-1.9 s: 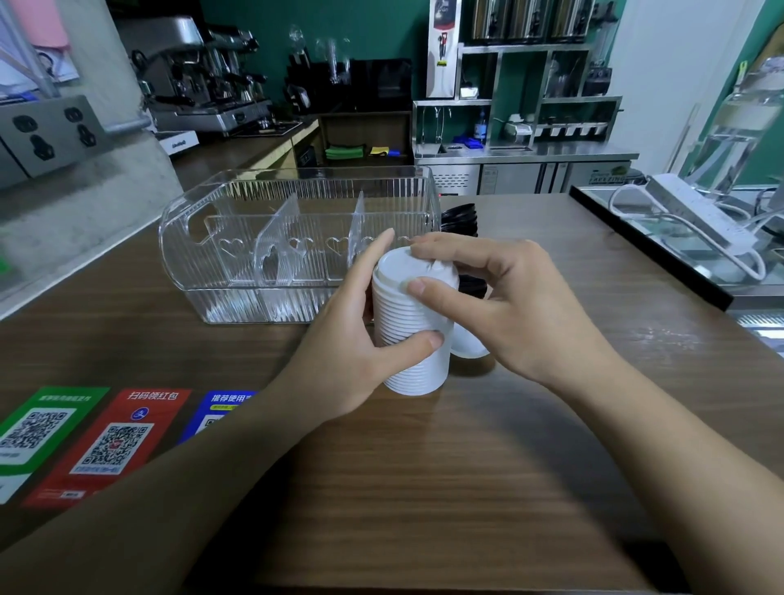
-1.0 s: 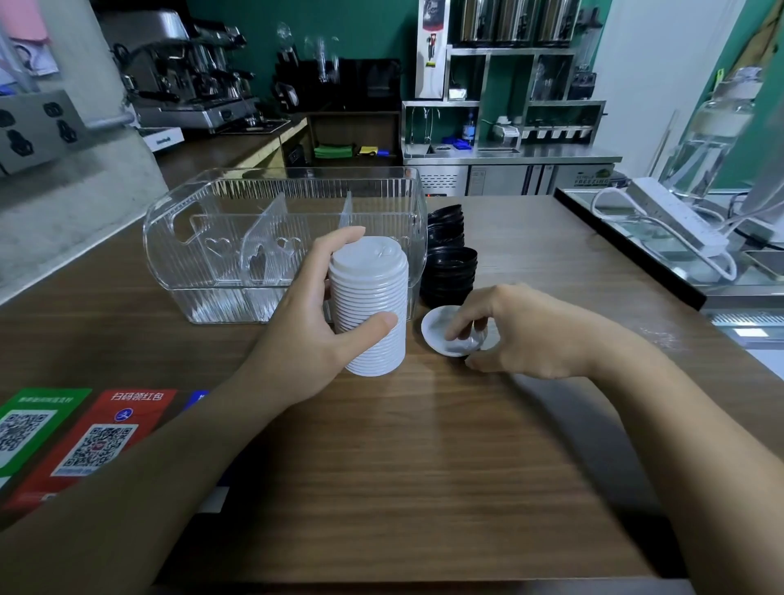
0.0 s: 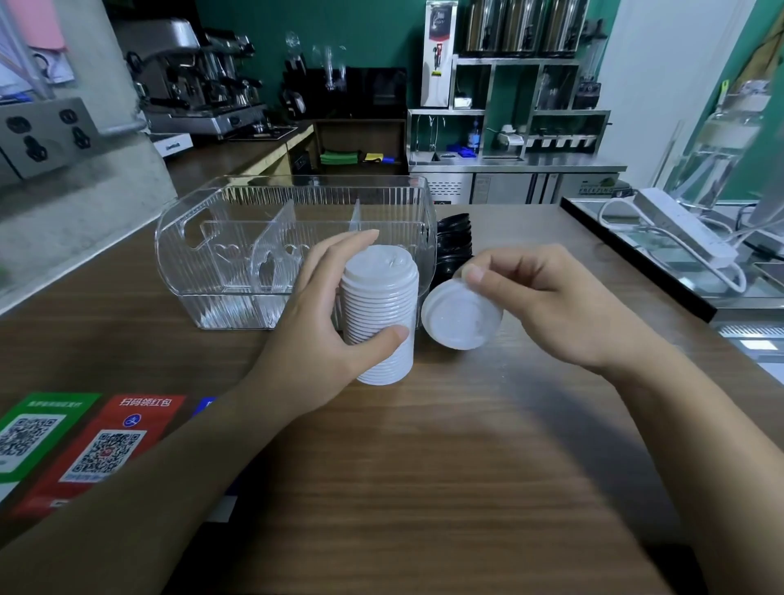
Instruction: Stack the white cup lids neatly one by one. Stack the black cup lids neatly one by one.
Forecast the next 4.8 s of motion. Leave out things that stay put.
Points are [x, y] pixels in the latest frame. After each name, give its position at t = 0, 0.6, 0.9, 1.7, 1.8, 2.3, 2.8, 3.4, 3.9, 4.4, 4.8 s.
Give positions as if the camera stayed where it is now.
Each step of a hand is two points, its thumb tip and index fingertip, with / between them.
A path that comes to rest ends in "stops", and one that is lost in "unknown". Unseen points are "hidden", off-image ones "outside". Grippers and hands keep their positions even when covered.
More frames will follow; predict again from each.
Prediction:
stack of white cup lids: [380, 315] [376, 329] [376, 329] [407, 329] [408, 329] [407, 328] [398, 331] [206, 318] [188, 314] stops
white cup lid: [462, 314] [436, 307] [402, 271] [408, 272] [409, 272] [409, 272] [397, 276] [190, 264] [172, 266] stops
left hand: [399, 328]/[373, 240] [432, 350]/[400, 261] [416, 309]/[366, 244] [425, 334]/[377, 241] [426, 336]/[381, 243] [421, 332]/[395, 262] [392, 367]/[382, 334] [196, 345]/[205, 326] [178, 366]/[122, 356] [406, 351]/[405, 351] [445, 340]/[440, 340]
right hand: [473, 275]/[465, 303] [466, 247]/[436, 275] [410, 310]/[423, 236] [423, 282]/[415, 258] [420, 286]/[412, 257] [413, 291]/[419, 252] [414, 316]/[411, 364] [196, 359]/[210, 342] [217, 375]/[264, 323] [423, 337]/[422, 347] [451, 295]/[452, 277]

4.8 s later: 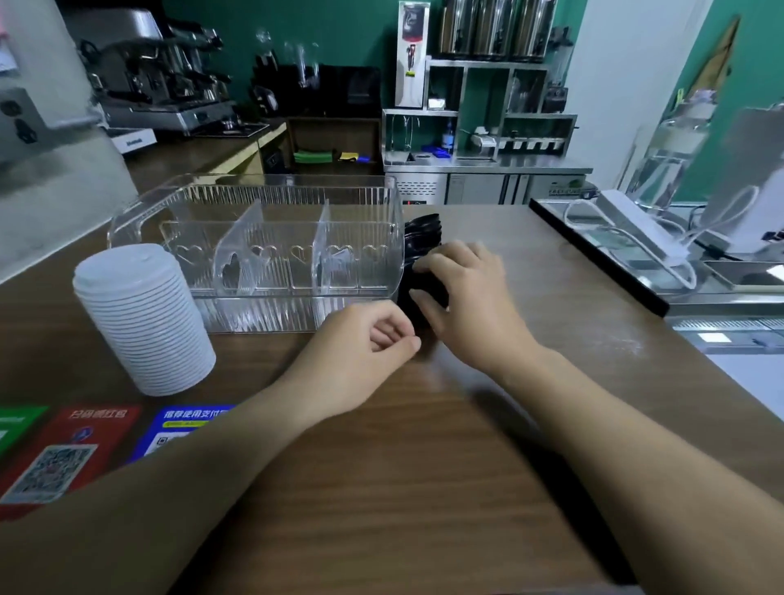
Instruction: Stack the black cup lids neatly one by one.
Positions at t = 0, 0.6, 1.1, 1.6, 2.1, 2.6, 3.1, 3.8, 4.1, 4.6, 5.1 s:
black cup lid: [425, 270] [427, 267] [431, 274] [407, 292] [400, 350] [396, 368] [397, 367] [396, 371] stops
black cup lid: hidden hidden hidden hidden [428, 280] [428, 280] [428, 280] [433, 296] [430, 297] [419, 282] [401, 317]
left hand: [413, 340]/[409, 340] [405, 343]/[403, 339] [401, 342]/[397, 340] [405, 308]/[398, 269] [422, 387]/[405, 326] [417, 398]/[411, 337] [420, 381]/[412, 337] [417, 386]/[410, 343] [418, 387]/[410, 341] [409, 339]/[388, 240] [404, 351]/[398, 291]
right hand: [419, 295]/[421, 277] [445, 284]/[443, 291] [444, 292]/[446, 290] [421, 323]/[434, 320] [447, 346]/[440, 340] [433, 313]/[437, 306] [433, 301]/[430, 294] [440, 322]/[443, 316] [433, 325]/[443, 320] [455, 264]/[448, 289] [429, 299]/[427, 272]

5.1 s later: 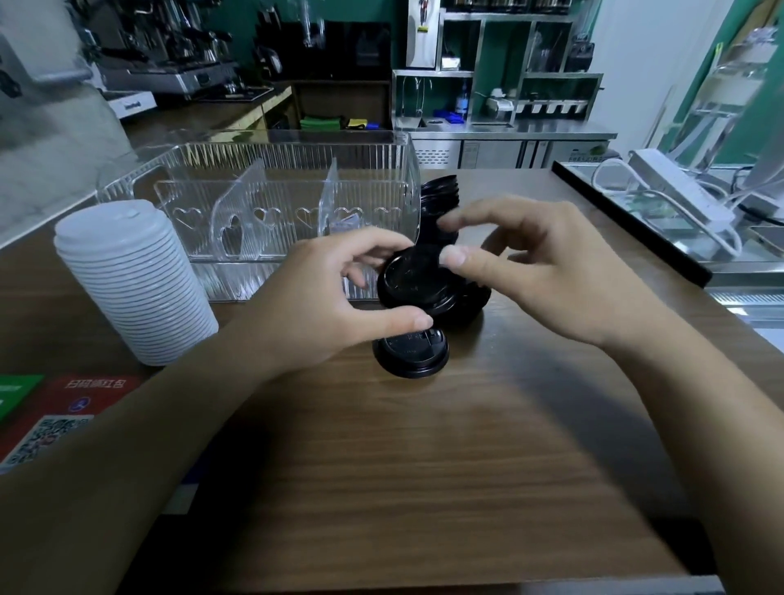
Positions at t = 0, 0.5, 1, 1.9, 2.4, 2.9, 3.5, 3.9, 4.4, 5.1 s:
black cup lid: [419, 282] [410, 329] [411, 338] [408, 336] [409, 335] [407, 333] [406, 337] [406, 345] stops
black cup lid: hidden [456, 266] [456, 266] [456, 266] [456, 266] [461, 264] [467, 269] [451, 256] [428, 267] [411, 304]
left hand: [422, 321]/[415, 254] [422, 369]/[407, 310] [420, 379]/[412, 317] [405, 365]/[407, 300] [408, 366]/[407, 302] [410, 362]/[411, 308] [409, 368]/[412, 311] [409, 311]/[406, 237] [418, 339]/[417, 227] [400, 340]/[409, 279]
right hand: [450, 262]/[447, 232] [443, 359]/[429, 314] [441, 362]/[431, 322] [429, 344]/[430, 314] [439, 330]/[445, 311] [470, 294]/[462, 275] [465, 291]/[476, 286] [481, 233]/[490, 268] [465, 240]/[476, 277] [443, 338]/[427, 280]

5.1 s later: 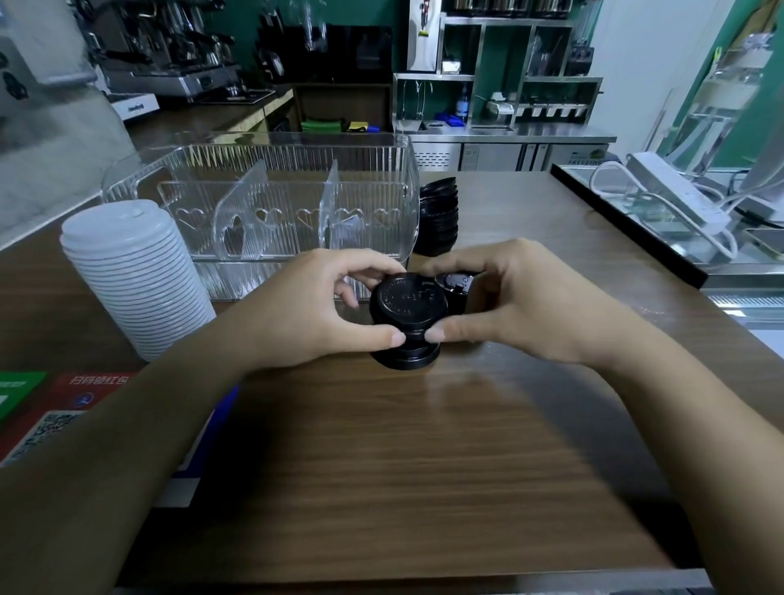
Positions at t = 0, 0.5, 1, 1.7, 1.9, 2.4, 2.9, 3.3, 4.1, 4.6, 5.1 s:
black cup lid: [409, 303] [406, 325] [403, 333] [405, 329] [406, 329] [405, 329] [406, 331] [403, 335] [403, 335] hidden hidden
black cup lid: [457, 278] [457, 278] [457, 278] [462, 275] [461, 276] [456, 276] [462, 244] [452, 254] [415, 273] [404, 310] [402, 323]
left hand: [399, 338]/[408, 279] [395, 356]/[412, 306] [398, 362]/[418, 310] [412, 355]/[419, 310] [413, 353]/[419, 307] [413, 351]/[419, 305] [414, 338]/[415, 285] [406, 306]/[398, 231] [413, 327]/[412, 233] [394, 353]/[404, 287] [392, 366]/[413, 302]
right hand: [440, 336]/[425, 279] [428, 341]/[426, 305] [429, 348]/[422, 308] [464, 299]/[465, 283] [463, 309]/[460, 294] [458, 305]/[463, 299] [467, 257]/[481, 271] [480, 231]/[495, 268] [453, 259]/[446, 281] [428, 338]/[426, 296] [425, 341]/[420, 300]

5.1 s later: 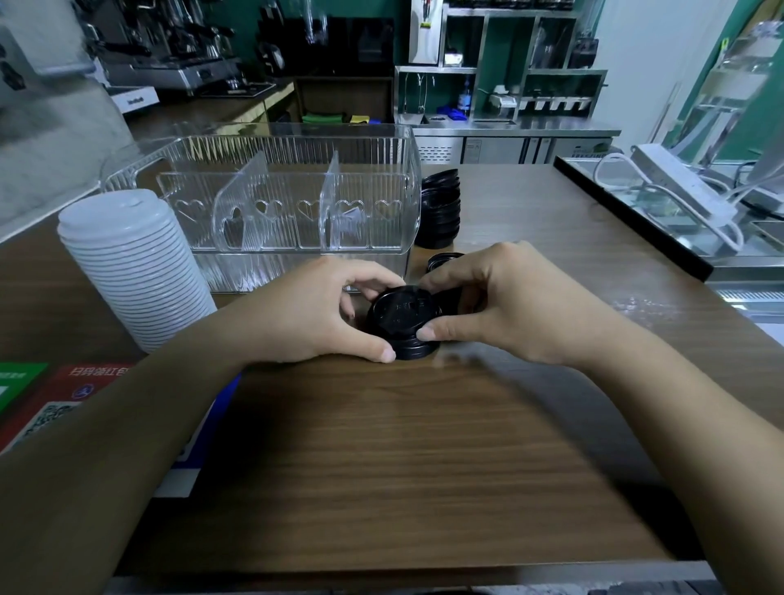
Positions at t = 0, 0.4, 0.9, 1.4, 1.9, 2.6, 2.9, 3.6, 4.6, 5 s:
black cup lid: [403, 314] [407, 317] [404, 318] [405, 316] [407, 320] [408, 324] [406, 330] [406, 330] hidden hidden
black cup lid: [452, 271] [452, 271] [452, 271] [452, 271] [449, 270] [446, 275] [448, 273] [417, 265] [408, 311] [407, 314]
left hand: [393, 358]/[414, 294] [401, 359]/[418, 292] [408, 347]/[420, 303] [412, 341]/[416, 292] [412, 345]/[418, 296] [413, 327]/[414, 289] [410, 301]/[412, 275] [406, 316]/[409, 232] [404, 347]/[401, 295] [404, 349]/[402, 300]
right hand: [426, 333]/[421, 292] [428, 337]/[422, 299] [432, 333]/[425, 313] [452, 291]/[452, 266] [460, 302]/[459, 295] [452, 294]/[462, 290] [460, 267]/[466, 279] [460, 241]/[458, 271] [430, 329]/[428, 287] [429, 328]/[430, 295]

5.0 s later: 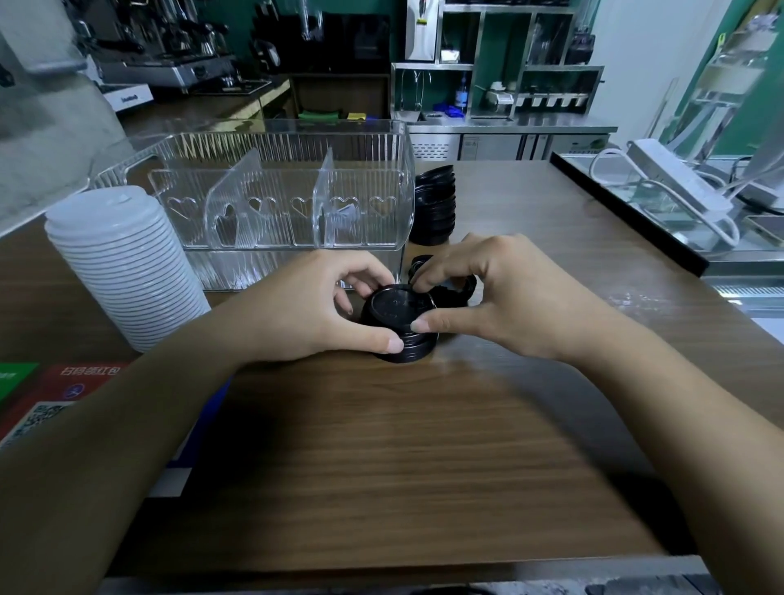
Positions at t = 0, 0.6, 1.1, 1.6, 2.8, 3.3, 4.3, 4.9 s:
black cup lid: [441, 275] [441, 275] [441, 274] [447, 274] [408, 256] [401, 297] [399, 312] [398, 311]
left hand: [398, 346]/[396, 296] [406, 359]/[400, 299] [412, 346]/[415, 285] [409, 347]/[414, 286] [406, 298]/[398, 229] [401, 329]/[404, 272] [393, 344]/[409, 286] [409, 342]/[412, 288]
right hand: [424, 324]/[424, 291] [426, 335]/[425, 302] [447, 306]/[445, 295] [445, 301]/[460, 291] [452, 236]/[443, 246] [430, 314]/[421, 264] [441, 297]/[441, 271] [449, 304]/[454, 297]

